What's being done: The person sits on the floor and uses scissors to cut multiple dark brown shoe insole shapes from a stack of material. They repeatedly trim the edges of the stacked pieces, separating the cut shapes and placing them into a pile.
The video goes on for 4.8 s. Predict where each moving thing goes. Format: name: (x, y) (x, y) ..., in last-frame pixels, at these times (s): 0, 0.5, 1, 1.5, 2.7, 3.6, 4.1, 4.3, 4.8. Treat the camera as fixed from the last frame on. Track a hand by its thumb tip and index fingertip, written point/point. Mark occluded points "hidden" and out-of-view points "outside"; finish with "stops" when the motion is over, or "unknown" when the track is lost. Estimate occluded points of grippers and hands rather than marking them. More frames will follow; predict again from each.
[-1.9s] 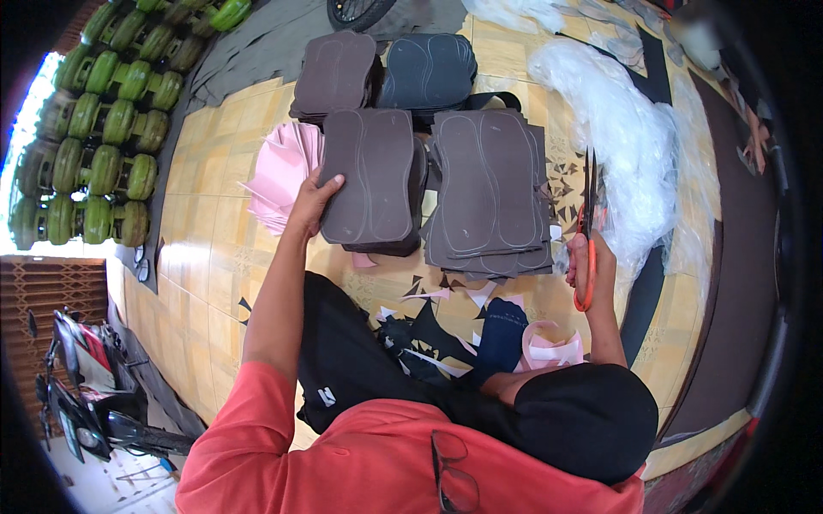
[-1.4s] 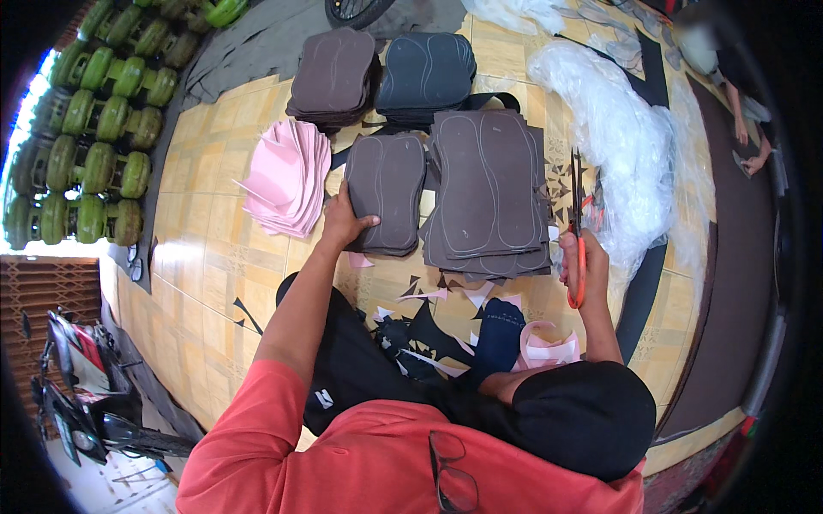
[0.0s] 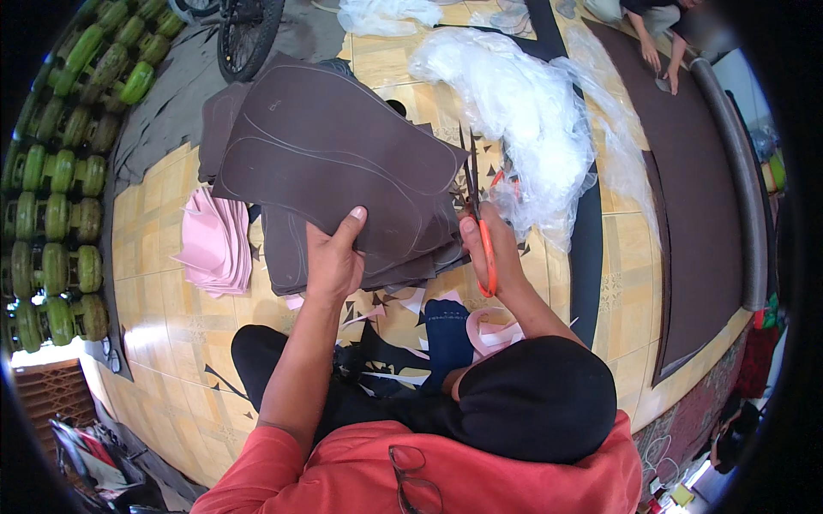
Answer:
orange-handled scissors: (477, 216) (479, 223) (477, 221) (477, 218) (485, 207) (513, 197) (483, 213) (480, 213) (478, 221)
brown sheet with insole outlines: (337, 157) (345, 157) (350, 155) (347, 157) (391, 232) (368, 234) (341, 179) (349, 182) (336, 175)
left hand: (360, 212)/(342, 183) (355, 204)/(343, 177) (359, 203)/(348, 178) (361, 209)/(351, 184) (352, 260)/(358, 229) (336, 256)/(353, 238) (358, 224)/(347, 197) (362, 229)/(353, 201) (318, 198)/(316, 180)
right hand: (465, 218)/(467, 219) (466, 228)/(471, 229) (472, 228)/(466, 231) (469, 225)/(468, 236) (470, 217)/(486, 220) (478, 219)/(479, 217) (469, 216)/(470, 214) (468, 220)/(473, 211) (465, 231)/(484, 246)

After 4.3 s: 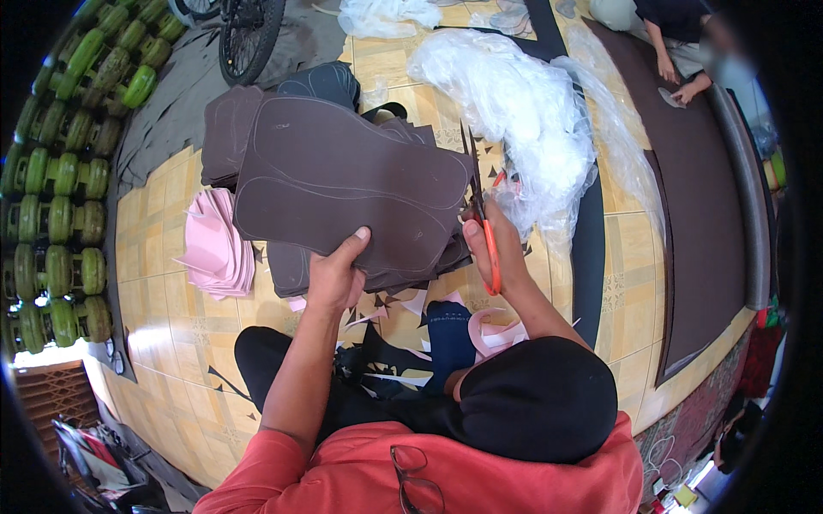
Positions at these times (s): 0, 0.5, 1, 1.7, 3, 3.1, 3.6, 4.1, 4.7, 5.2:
orange-handled scissors: (481, 215) (479, 223) (485, 214) (494, 212) (487, 210) (482, 212) (479, 213) (482, 213) (482, 218) (508, 197)
brown sheet with insole outlines: (350, 184) (337, 177) (367, 226) (308, 226) (281, 244) stops
brown sheet with insole outlines: (434, 241) (434, 241) (434, 241) (434, 241) (331, 150) (333, 146) (351, 156) (363, 185) (377, 239) (369, 231)
left hand: (364, 230)/(355, 203) (320, 200)/(318, 183) (340, 236)/(340, 216) (312, 259)/(268, 235) (339, 193)/(315, 165) (344, 196)/(317, 166) (360, 203)/(332, 172) (333, 222)/(329, 183) (332, 257)/(346, 215) (329, 249)/(352, 237)
right hand: (468, 221)/(474, 212) (466, 232)/(485, 247) (468, 221)/(485, 234) (485, 215)/(486, 235) (475, 217)/(472, 225) (468, 221)/(473, 223) (462, 225)/(478, 231) (466, 223)/(482, 235) (472, 230)/(487, 242) (477, 221)/(478, 213)

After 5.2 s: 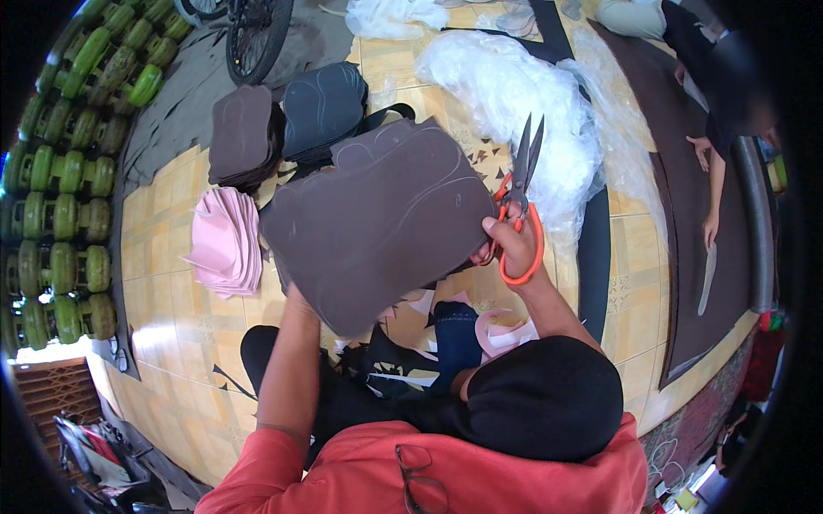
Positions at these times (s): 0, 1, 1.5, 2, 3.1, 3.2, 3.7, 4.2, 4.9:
orange-handled scissors: (517, 199) (489, 221) (486, 218) (503, 214) (499, 214) (499, 216) (487, 217) (492, 216) (493, 212)
brown sheet with insole outlines: (379, 231) (347, 177) (363, 214) (289, 221) (288, 242) stops
brown sheet with insole outlines: (440, 232) (440, 232) (440, 232) (440, 232) (380, 193) (380, 195) (341, 153) (355, 155) (374, 208)
left hand: (339, 249)/(362, 237) (351, 215)/(344, 192) (344, 232)/(344, 215) (282, 229)/(280, 210) (370, 219)/(347, 215) (361, 215)/(342, 210) (359, 207)/(341, 178) (363, 211)/(352, 183) (345, 236)/(347, 212)
right hand: (486, 222)/(487, 215) (475, 230)/(494, 237) (474, 228)/(494, 235) (495, 221)/(497, 231) (485, 225)/(493, 234) (484, 225)/(493, 235) (478, 225)/(481, 230) (476, 225)/(492, 233) (480, 221)/(488, 230)

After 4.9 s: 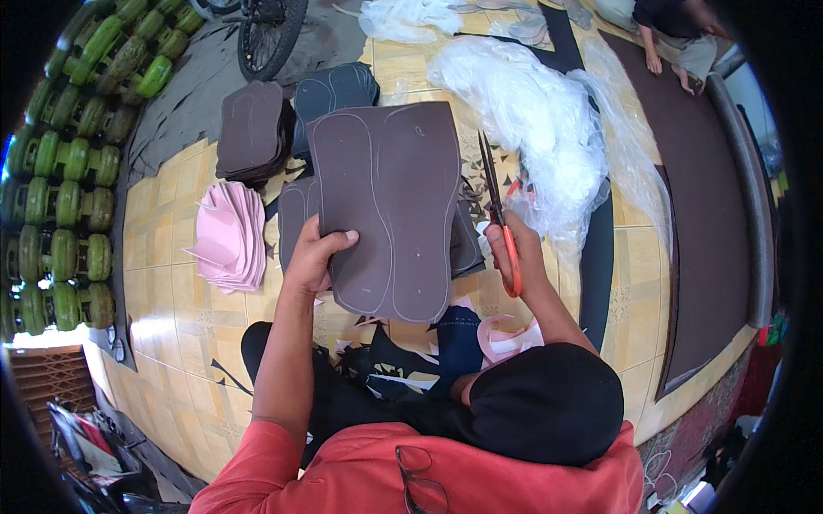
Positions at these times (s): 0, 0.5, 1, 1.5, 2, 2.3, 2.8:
orange-handled scissors: (499, 218) (532, 205) (507, 222) (517, 225) (503, 227) (494, 227) (490, 211)
brown sheet with insole outlines: (387, 209) (394, 247) (376, 188) (281, 206) (318, 229) stops
left hand: (353, 236)/(355, 213) (349, 241)/(375, 233) (360, 211)/(354, 188) (264, 215)/(256, 194) (317, 254)/(279, 240) (291, 260)/(265, 247) (263, 371)/(241, 369)
right hand: (486, 226)/(494, 236) (506, 223)/(503, 218) (484, 237)/(483, 239) (494, 234)/(498, 242) (480, 240)/(486, 244) (473, 241)/(481, 242) (467, 231)/(483, 226)

